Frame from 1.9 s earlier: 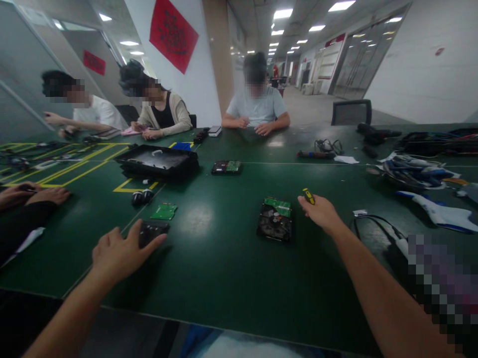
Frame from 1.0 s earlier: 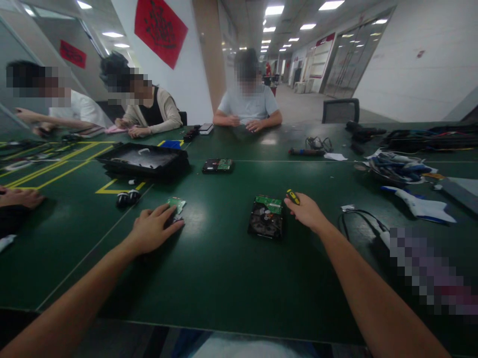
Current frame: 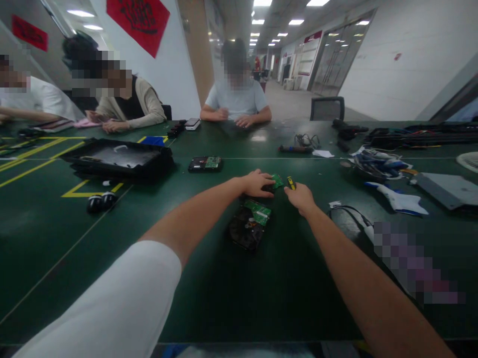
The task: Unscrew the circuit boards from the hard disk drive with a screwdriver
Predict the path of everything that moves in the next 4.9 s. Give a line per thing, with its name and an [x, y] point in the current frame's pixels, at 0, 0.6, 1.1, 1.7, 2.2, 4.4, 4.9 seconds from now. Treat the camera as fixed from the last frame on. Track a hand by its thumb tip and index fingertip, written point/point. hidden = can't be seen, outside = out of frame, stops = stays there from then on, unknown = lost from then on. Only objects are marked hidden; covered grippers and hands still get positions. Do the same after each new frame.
yellow and black screwdriver: [291, 185] [301, 177] [291, 177] [284, 189] [286, 188] [286, 188] [293, 176]
black hard disk drive: [248, 227] [253, 232] [242, 227] [154, 238] [77, 269] [73, 279] [73, 279]
green circuit board: [258, 212] [265, 218] [250, 219] [164, 229] [97, 250] hidden hidden
left hand: [273, 198]/[276, 183] [277, 227]/[272, 204] [252, 233]/[257, 206] [169, 238]/[171, 213] [97, 264]/[108, 234] unknown
right hand: [285, 188]/[286, 189] [293, 181]/[295, 183] [288, 180]/[291, 177] [285, 190]/[285, 183] [287, 189]/[285, 184] [286, 190]/[285, 183] [288, 176]/[287, 176]

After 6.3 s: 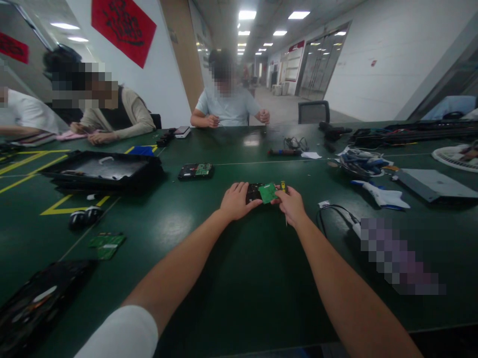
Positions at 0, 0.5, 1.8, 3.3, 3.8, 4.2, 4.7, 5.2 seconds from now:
yellow and black screwdriver: [283, 189] [273, 197] [275, 195] [292, 189] hidden hidden hidden hidden
black hard disk drive: [255, 194] [253, 208] stops
green circuit board: [267, 193] [258, 203] stops
left hand: [261, 200]/[250, 183] [255, 223]/[249, 194] [255, 223]/[251, 197] [256, 222]/[253, 197] [257, 222]/[263, 210] stops
right hand: [275, 193]/[275, 186] [262, 202]/[264, 191] [265, 199]/[268, 197] [287, 189]/[290, 181] [283, 196]/[282, 194] [282, 194]/[281, 196] [280, 193]/[279, 195] [279, 189]/[278, 190]

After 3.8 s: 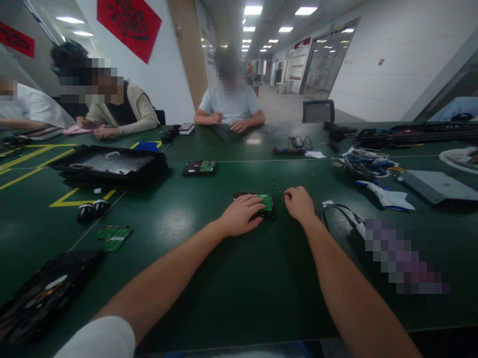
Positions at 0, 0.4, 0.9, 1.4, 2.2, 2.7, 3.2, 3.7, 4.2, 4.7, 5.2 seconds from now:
right hand: [287, 195]/[285, 192] [286, 193]/[284, 195] [284, 192]/[282, 193] [283, 188]/[282, 189] [280, 188]/[279, 188] [280, 188]/[280, 187] stops

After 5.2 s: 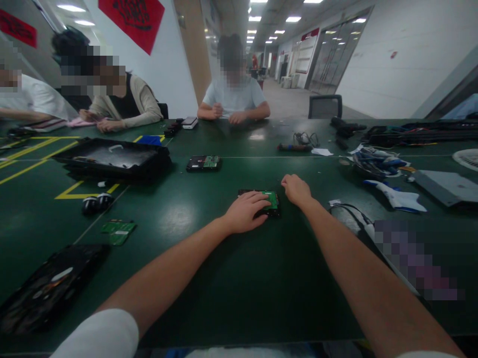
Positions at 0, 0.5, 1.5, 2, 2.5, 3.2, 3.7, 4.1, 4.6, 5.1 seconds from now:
black hard disk drive: [260, 203] [260, 203] [263, 203] [262, 208] [260, 203] [265, 202] [264, 202] [265, 202] [265, 203] [274, 212]
green circuit board: [270, 199] [270, 199] [269, 201] [267, 210] [263, 208] [267, 209] [268, 210] [263, 209] [262, 208] [266, 212]
left hand: [266, 217]/[272, 205] [266, 217]/[272, 205] [270, 220]/[264, 193] [252, 223]/[259, 187] [261, 220]/[254, 191] [278, 225]/[261, 190] [279, 219]/[261, 203] [265, 224]/[263, 196] [267, 220]/[258, 199] [262, 221]/[265, 198]
right hand: [284, 182]/[284, 183] [283, 183]/[280, 183] [281, 188]/[281, 188] [282, 192]/[279, 193] [275, 200]/[276, 202] [275, 193]/[275, 194] [274, 194]/[276, 197] [281, 190]/[281, 193] [276, 193]/[274, 193] [274, 197]/[271, 198]

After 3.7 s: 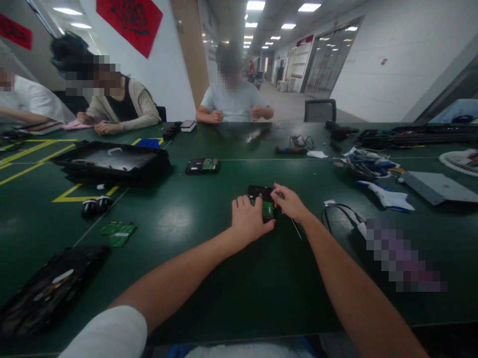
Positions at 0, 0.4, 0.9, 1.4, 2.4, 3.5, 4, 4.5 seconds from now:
yellow and black screwdriver: [294, 225] [299, 225] [300, 226] hidden hidden [303, 177] [292, 177] [286, 177]
black hard disk drive: [262, 203] [262, 203] [263, 203] [271, 212] stops
left hand: [276, 219]/[259, 204] [263, 224]/[261, 197] [265, 220]/[256, 199] [259, 221]/[262, 198] [260, 219]/[263, 201] [258, 223]/[264, 207] [257, 228]/[265, 210] [260, 224]/[265, 209]
right hand: [272, 194]/[273, 198] [278, 191]/[278, 194] [273, 194]/[271, 194] [271, 198]/[269, 199] [267, 201]/[269, 203] [294, 175]/[300, 166] [287, 183]/[293, 160] [281, 181]/[293, 158]

